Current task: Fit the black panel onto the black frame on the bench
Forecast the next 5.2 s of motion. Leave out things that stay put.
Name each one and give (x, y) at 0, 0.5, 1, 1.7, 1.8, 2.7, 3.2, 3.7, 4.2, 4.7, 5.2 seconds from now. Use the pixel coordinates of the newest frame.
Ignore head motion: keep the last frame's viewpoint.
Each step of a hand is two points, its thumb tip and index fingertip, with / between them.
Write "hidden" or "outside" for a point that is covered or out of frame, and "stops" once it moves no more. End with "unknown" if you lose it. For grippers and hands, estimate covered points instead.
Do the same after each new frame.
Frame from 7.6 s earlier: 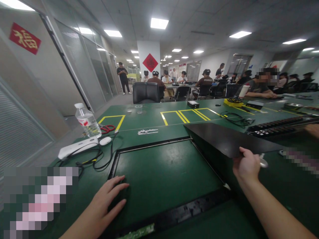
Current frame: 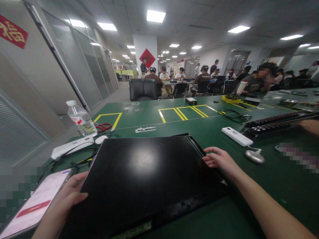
flat black panel: (144, 174) (145, 174) (147, 175) (149, 174) (150, 174) (154, 172) stops

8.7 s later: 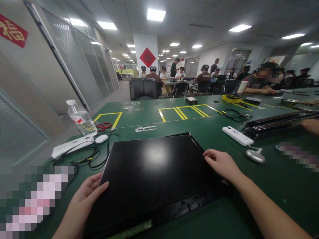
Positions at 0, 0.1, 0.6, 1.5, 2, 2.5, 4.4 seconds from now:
flat black panel: (155, 171) (154, 171) (154, 170) (155, 174) (153, 178) (153, 178) (152, 172)
left hand: (111, 182)/(107, 173) (110, 181)/(107, 173) (109, 179)/(107, 173) (107, 189)/(107, 184) (104, 199)/(106, 184) (97, 197)/(91, 202) (105, 180)/(101, 172)

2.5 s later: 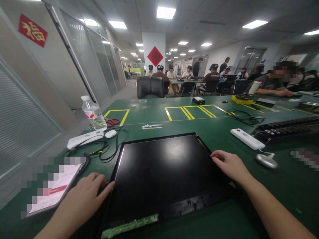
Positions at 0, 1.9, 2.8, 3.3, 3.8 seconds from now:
flat black panel: (164, 172) (163, 166) stops
left hand: (113, 184)/(108, 189) (120, 170)/(117, 163) (125, 170)/(121, 161) (122, 169)/(120, 161) (122, 168)/(121, 161)

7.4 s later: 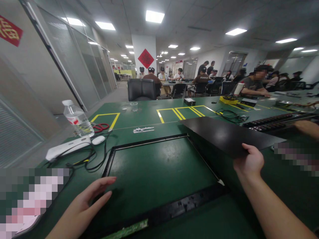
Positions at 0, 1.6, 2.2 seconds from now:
left hand: (110, 192)/(115, 182) (112, 200)/(118, 191) (111, 200)/(117, 191)

